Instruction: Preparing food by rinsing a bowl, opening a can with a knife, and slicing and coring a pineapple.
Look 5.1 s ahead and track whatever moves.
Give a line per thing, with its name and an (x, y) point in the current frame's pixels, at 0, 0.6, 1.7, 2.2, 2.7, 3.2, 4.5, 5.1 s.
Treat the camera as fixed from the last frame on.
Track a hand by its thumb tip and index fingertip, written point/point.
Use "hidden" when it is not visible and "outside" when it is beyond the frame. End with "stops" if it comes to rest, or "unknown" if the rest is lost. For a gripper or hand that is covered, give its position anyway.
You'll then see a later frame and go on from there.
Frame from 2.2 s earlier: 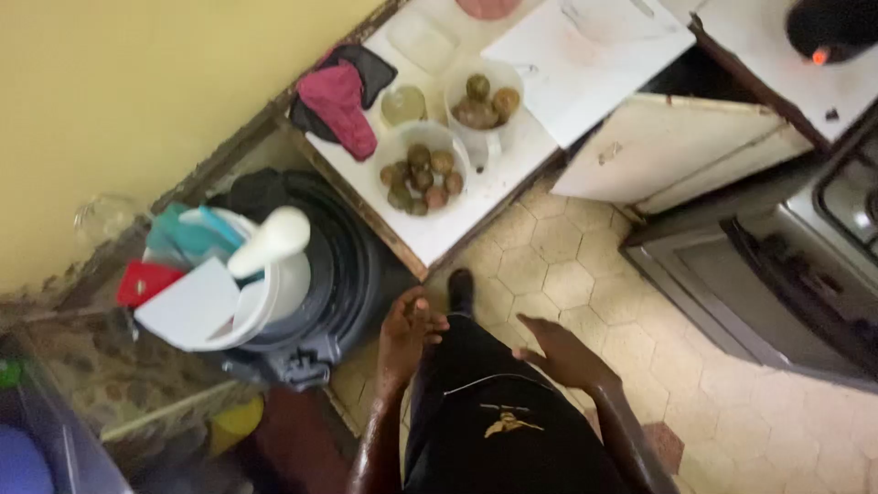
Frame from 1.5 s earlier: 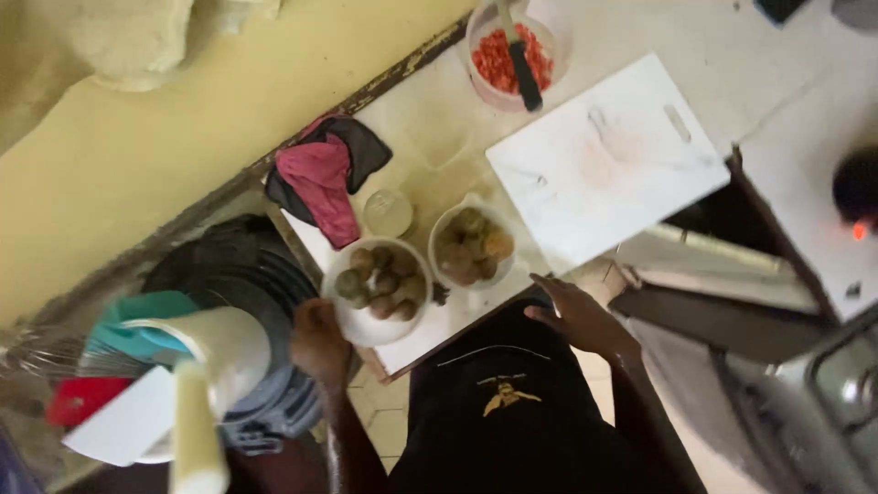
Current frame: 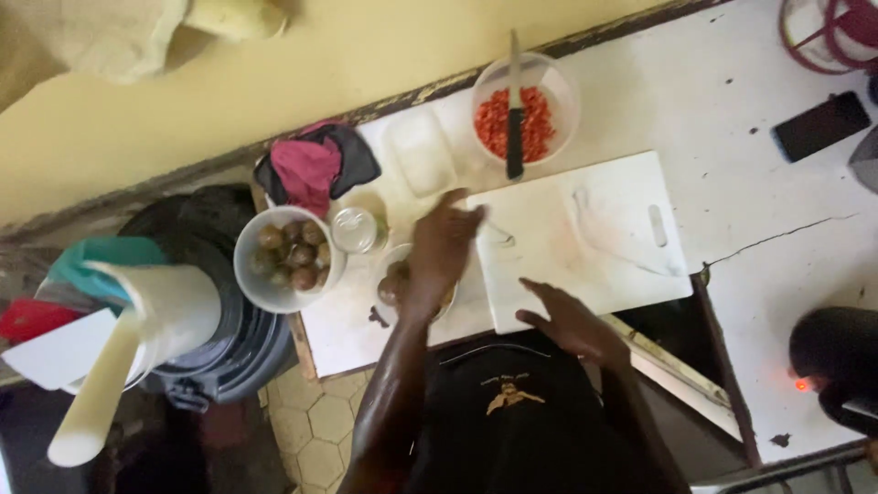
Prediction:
black-handled kitchen knife: (514, 110) (504, 112) (396, 278) (585, 272) outside outside outside outside
black and steel electric kettle: (840, 360) (840, 360) (840, 360) (840, 360) (840, 360) (840, 360) (839, 342) (867, 358)
left hand: (484, 210)/(470, 191) (511, 152)/(494, 131) (417, 305)/(400, 283) (596, 315)/(594, 316) outside outside (868, 397)/outside outside
right hand: (516, 309)/(522, 278) (574, 294)/(572, 267) (545, 289)/(561, 254) (665, 372)/(699, 383) (866, 392)/outside outside (820, 377)/(828, 396) outside

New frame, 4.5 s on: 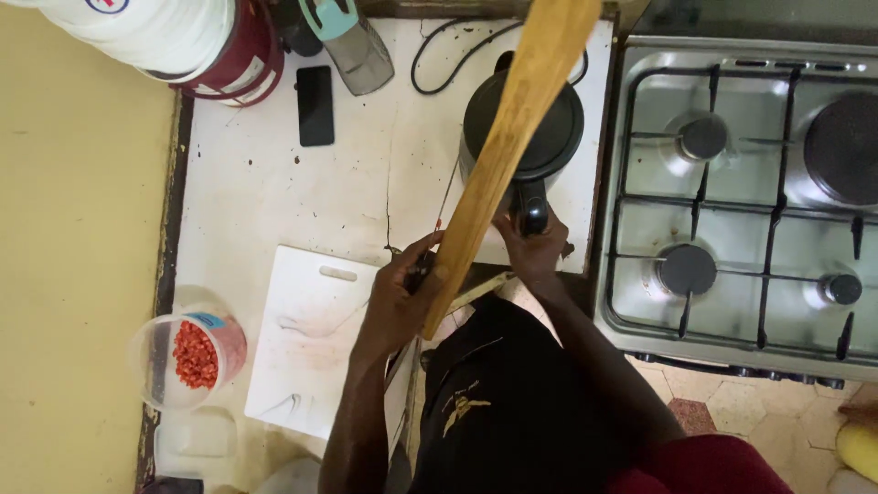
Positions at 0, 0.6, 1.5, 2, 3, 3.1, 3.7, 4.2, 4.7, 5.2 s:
black-handled kitchen knife: (436, 233) (463, 182) (482, 141) (468, 155) (387, 263) (369, 328) outside outside outside outside
black and steel electric kettle: (521, 134) (552, 107) (568, 69) (572, 66) (581, 68) stops
left hand: (442, 270)/(441, 234) (476, 204)/(475, 175) (496, 155)/(494, 132) (484, 178)/(479, 151) (400, 285)/(400, 270) (379, 340)/(380, 321) outside outside outside outside
right hand: (495, 214)/(512, 216) (533, 169)/(550, 181) (541, 138)/(560, 129) (542, 151)/(588, 134) (507, 214)/(554, 187) (474, 239)/(503, 207) (334, 448)/(309, 426) outside (287, 459)/(264, 428) (237, 335)/(255, 311)

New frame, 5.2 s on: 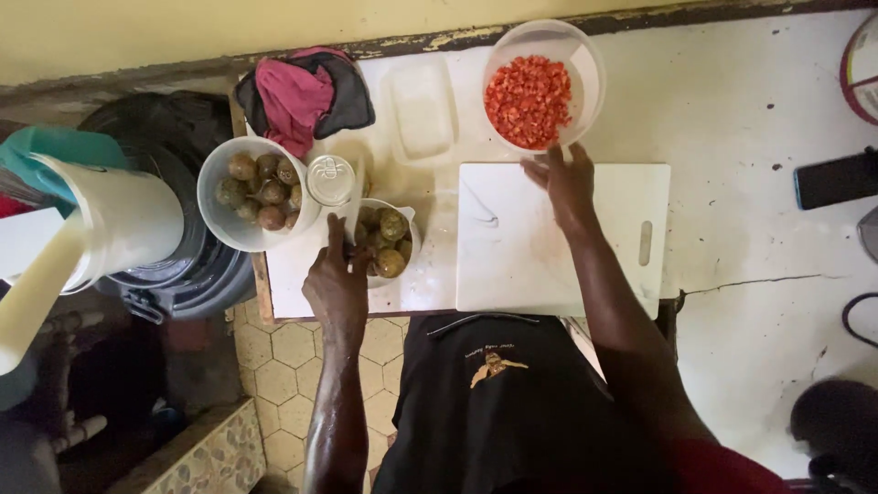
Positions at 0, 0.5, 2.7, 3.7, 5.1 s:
white plastic bowl of passion fruit: (255, 192) (255, 192) (255, 192) (255, 192) (577, 210)
black-handled kitchen knife: (351, 222) (356, 215) (389, 176) (409, 98) (408, 103)
pull-tab can with green label: (332, 180) (332, 180) (381, 193) (379, 204) (379, 204)
left hand: (364, 253)/(333, 215) (365, 251)/(340, 211) (402, 202)/(352, 164) (411, 121)/(385, 98) (524, 243)/(517, 235)
right hand: (555, 134)/(565, 135) (529, 171)/(537, 168) (514, 229)/(530, 199) (527, 258)/(531, 236) (611, 269)/(606, 243)

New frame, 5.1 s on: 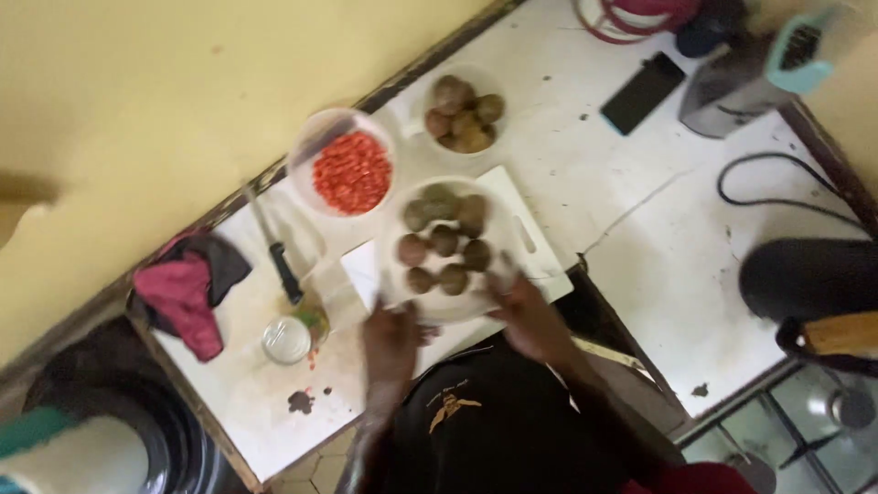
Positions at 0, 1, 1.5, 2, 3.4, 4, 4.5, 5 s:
white plastic bowl of passion fruit: (444, 247) (546, 79) stops
black-handled kitchen knife: (273, 243) (273, 243) (273, 243) (273, 243) (307, 437) (303, 427) (303, 414) (222, 341)
pull-tab can with green label: (292, 338) (292, 338) (292, 338) (297, 332) (307, 345) stops
left hand: (412, 303)/(409, 297) (464, 313)/(450, 284) (258, 354)/(241, 345) (310, 334)/(289, 319) (342, 475)/(346, 473) (326, 464)/(339, 463) (322, 447)/(339, 450) (259, 375)/(259, 368)
right hand: (485, 285)/(482, 260) (563, 108)/(574, 109) (412, 316)/(406, 299) (302, 367)/(294, 307) (324, 367)/(299, 323) stops

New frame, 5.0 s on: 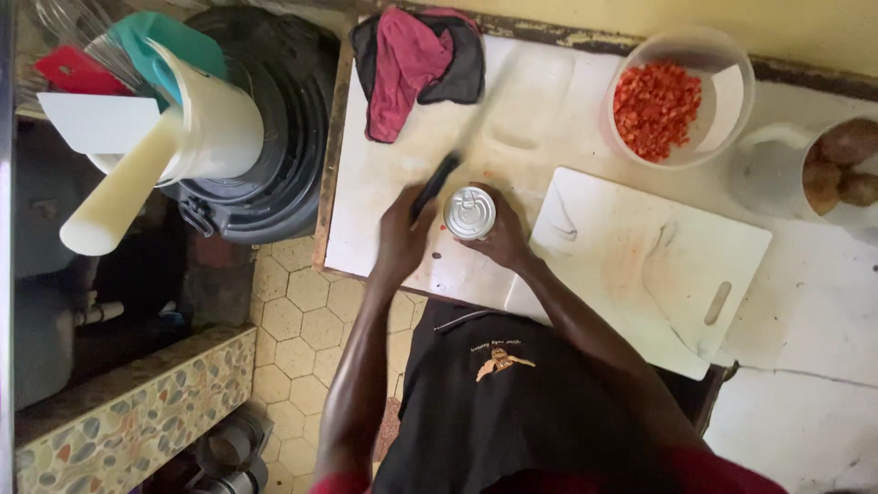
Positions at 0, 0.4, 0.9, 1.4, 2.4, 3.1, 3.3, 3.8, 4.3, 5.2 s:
black-handled kitchen knife: (457, 151) (535, 82) stops
pull-tab can with green label: (469, 214) (471, 214) (473, 214) (474, 213) (472, 212) (467, 208) (458, 201) (463, 204) (496, 215) (584, 234)
left hand: (433, 200)/(433, 194) (504, 115)/(492, 107) (469, 223)/(461, 186) (472, 209)/(473, 185) (463, 200)/(462, 185) (463, 208)/(471, 166) (454, 195)/(460, 152) (468, 203)/(469, 160) (496, 222)/(507, 172) (419, 113)/(392, 98)
right hand: (454, 235)/(475, 183) (453, 241)/(475, 187) (454, 243)/(475, 188) (454, 236)/(477, 185) (453, 235)/(473, 184) (450, 233)/(467, 180) (444, 232)/(460, 175) (448, 228)/(463, 174) (471, 232)/(502, 182) (543, 256)/(613, 218)

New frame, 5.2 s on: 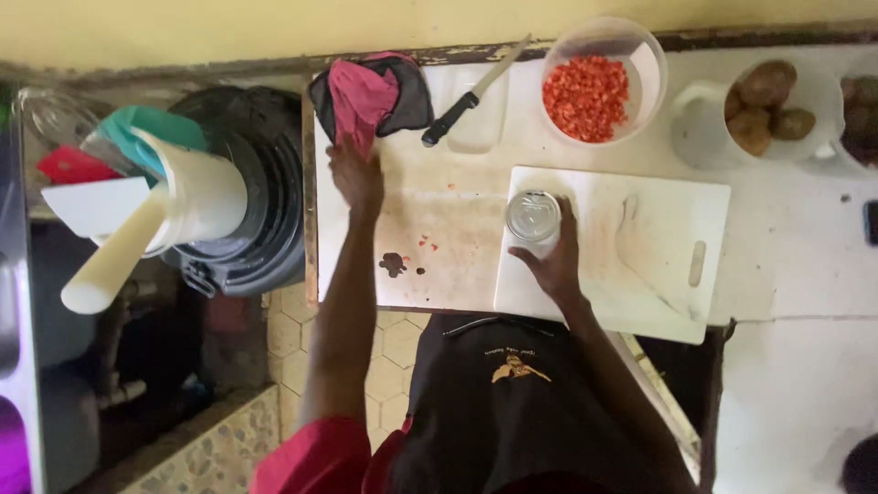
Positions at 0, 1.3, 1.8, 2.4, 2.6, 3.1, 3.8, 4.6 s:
pull-tab can with green label: (534, 218) (514, 214) stops
pink and dark grey cloth: (366, 100) (270, 152) (320, 191) (287, 160) (343, 209) (334, 174) (358, 123) (357, 120)
left hand: (373, 145)/(347, 136) (240, 202)/(218, 210) (274, 226)/(271, 221) (232, 238)/(240, 232) (303, 287)/(302, 275) (284, 177)/(261, 175) (356, 147)/(338, 120) (450, 141)/(438, 112)
right hand: (509, 250)/(565, 201) (357, 168)/(341, 159) (368, 221)/(363, 191) (378, 199)/(370, 193) (413, 256)/(404, 243) (362, 154)/(374, 136) (365, 156)/(376, 120) (506, 162)/(518, 159)

